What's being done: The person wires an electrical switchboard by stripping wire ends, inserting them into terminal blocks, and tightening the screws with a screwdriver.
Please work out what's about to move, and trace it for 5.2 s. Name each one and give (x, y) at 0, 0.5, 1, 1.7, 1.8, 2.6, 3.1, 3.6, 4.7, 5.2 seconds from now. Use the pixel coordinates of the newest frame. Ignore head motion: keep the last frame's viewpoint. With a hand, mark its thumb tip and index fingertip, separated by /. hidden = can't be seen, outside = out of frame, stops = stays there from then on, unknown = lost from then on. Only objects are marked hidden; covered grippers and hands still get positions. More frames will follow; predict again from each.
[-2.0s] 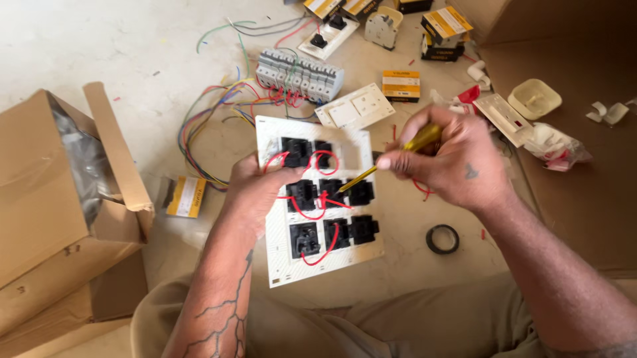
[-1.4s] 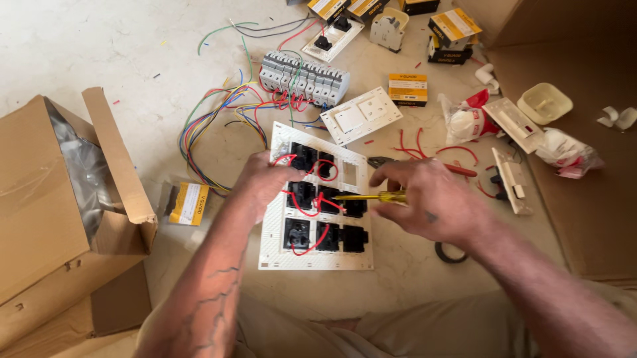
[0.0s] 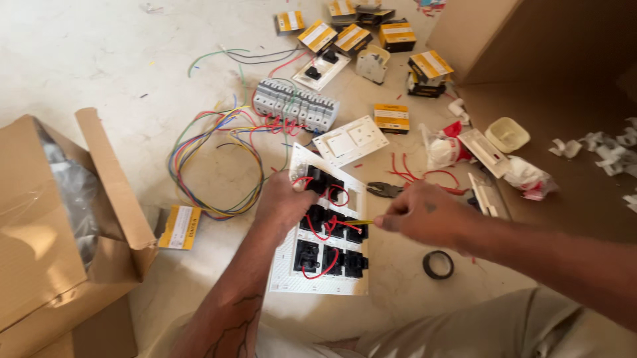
white switchboard panel with black modules: (322, 224) (320, 224) (324, 222) (335, 226) (336, 223) (333, 219) (372, 214) (370, 256) (375, 284) (378, 276)
yellow screwdriver: (372, 222) (373, 223) (370, 217) (378, 219) (382, 215) (373, 204) (465, 163) (388, 190) (381, 211) (391, 193)
left hand: (314, 195)/(307, 182) (315, 193)/(307, 183) (315, 195)/(311, 183) (323, 199)/(318, 189) (323, 196)/(315, 188) (321, 194)/(319, 183) (325, 183)/(326, 185) (328, 226)/(338, 229) (358, 247)/(355, 243) (357, 241)/(355, 241)
right hand: (382, 226)/(397, 230) (383, 222)/(394, 234) (383, 225)/(402, 226) (387, 226)/(401, 228) (395, 223)/(418, 233) (381, 215)/(389, 213) (465, 158)/(453, 167) (381, 199)/(391, 204) (385, 225)/(389, 217) (366, 243)/(366, 231)

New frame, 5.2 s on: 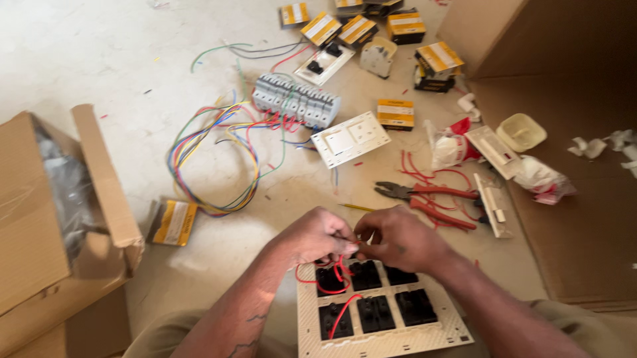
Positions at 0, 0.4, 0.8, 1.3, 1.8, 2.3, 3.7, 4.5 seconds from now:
short red wire piece: hidden hidden hidden hidden hidden (425, 175) (376, 191) (411, 183)
left hand: (353, 248)/(352, 248) (353, 250)/(352, 247) (354, 256)/(350, 253) (357, 253)/(354, 251) (363, 248)/(362, 250) (366, 247)/(363, 250) (361, 209)/(358, 217) (389, 212)/(379, 220)
right hand: (362, 253)/(363, 239) (361, 248)/(361, 243) (366, 241)/(365, 246) (424, 184)/(428, 180) (423, 180)/(425, 181) (413, 188)/(425, 181) (405, 197)/(401, 188) (442, 163)/(448, 164)

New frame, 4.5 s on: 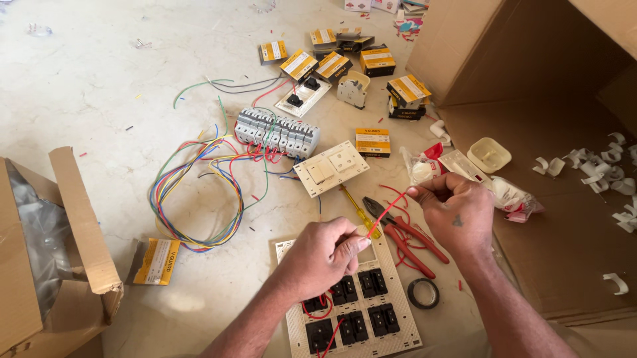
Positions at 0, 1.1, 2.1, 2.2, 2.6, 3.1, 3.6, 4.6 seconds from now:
short red wire piece: (386, 211) (290, 232) (347, 235) (346, 234) (314, 228) (336, 257) (340, 269) (345, 280)
left hand: (366, 241)/(357, 248) (292, 196)/(293, 203) (351, 238)/(348, 244) (349, 237)/(341, 247) (319, 231)/(314, 235) (332, 255)/(335, 258) (335, 269)/(335, 272) (343, 276)/(341, 281)
right hand: (414, 190)/(420, 190) (449, 161)/(449, 174) (356, 236)/(357, 237) (357, 233)/(358, 234) (363, 263)/(356, 248) (348, 266)/(347, 261) (352, 269)/(349, 262) (354, 284)/(353, 285)

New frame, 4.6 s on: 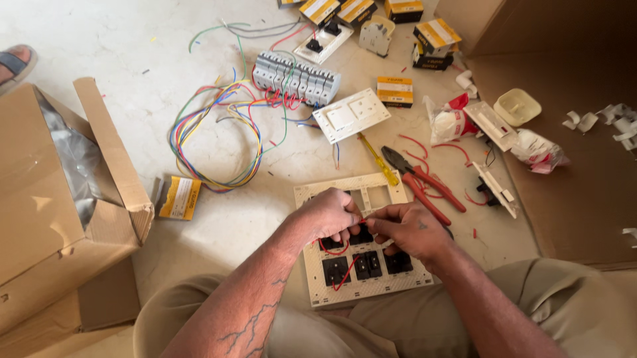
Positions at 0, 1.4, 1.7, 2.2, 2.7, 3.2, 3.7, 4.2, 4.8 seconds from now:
short red wire piece: (360, 221) (351, 212) (351, 211) (356, 213) (353, 211) (356, 211) (353, 209) stops
left hand: (358, 218)/(356, 223) (356, 222)/(354, 216) (353, 220)/(354, 216) (359, 220)/(359, 216) (356, 220)/(357, 215) stops
right hand: (370, 223)/(368, 226) (379, 221)/(370, 209) (363, 222)/(364, 216) (376, 217)/(373, 228) (372, 221)/(368, 206) (372, 216)/(369, 223) (363, 220)/(367, 211) (368, 212)/(369, 220) (362, 217)/(366, 218)

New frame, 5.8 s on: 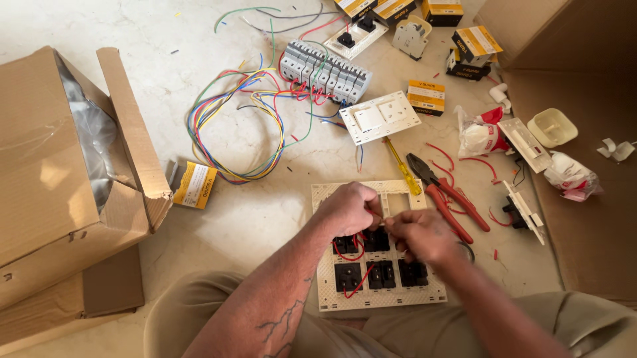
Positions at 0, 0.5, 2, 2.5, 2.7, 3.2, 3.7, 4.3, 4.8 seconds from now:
yellow screwdriver: (404, 169) (404, 169) (427, 192) (420, 188) (417, 190) (418, 187) (394, 192) (399, 181) (402, 183)
short red wire piece: (374, 214) (378, 216) hidden hidden hidden hidden (371, 190) (374, 181) (377, 185)
left hand: (372, 222)/(375, 215) (378, 222)/(376, 218) (372, 187)/(360, 192) (371, 174)/(366, 188) (372, 175)/(368, 189) (379, 177)/(371, 186) (381, 203)/(381, 185) (399, 194)/(394, 181) (404, 199)/(405, 174)
right hand: (382, 220)/(387, 235) (400, 210)/(415, 186) (415, 196)/(427, 169) (408, 192)/(421, 168) (404, 194)/(415, 170) (404, 192)/(414, 170) (380, 203)/(377, 171) (409, 181)/(398, 160) (407, 178)/(403, 159)

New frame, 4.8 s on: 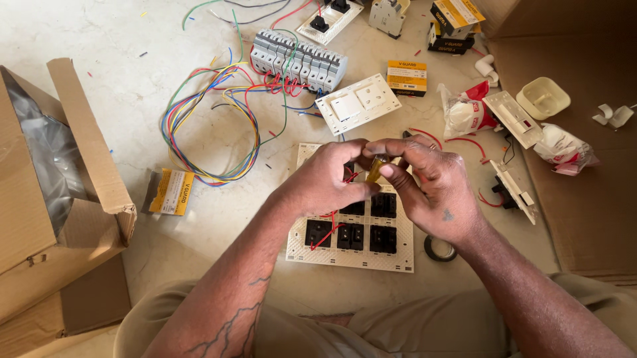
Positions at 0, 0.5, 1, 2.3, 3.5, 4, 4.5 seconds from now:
yellow screwdriver: (374, 172) (375, 173) (379, 170) (361, 188) (429, 178) (463, 201) (459, 199)
short red wire piece: (350, 176) (350, 177) (352, 176) hidden (350, 178) (362, 187) (358, 189)
left hand: (378, 189)/(379, 162) (377, 191)/(373, 165) (382, 191)/(375, 161) (386, 199)/(373, 179) (350, 193)/(342, 175) (352, 188)/(356, 184) (355, 191)/(360, 187)
right hand: (376, 168)/(371, 147) (379, 171)/(376, 151) (380, 173)/(376, 149) (375, 185)/(364, 175) (445, 127)/(426, 117) (371, 191)/(380, 187) (369, 201)/(368, 211)

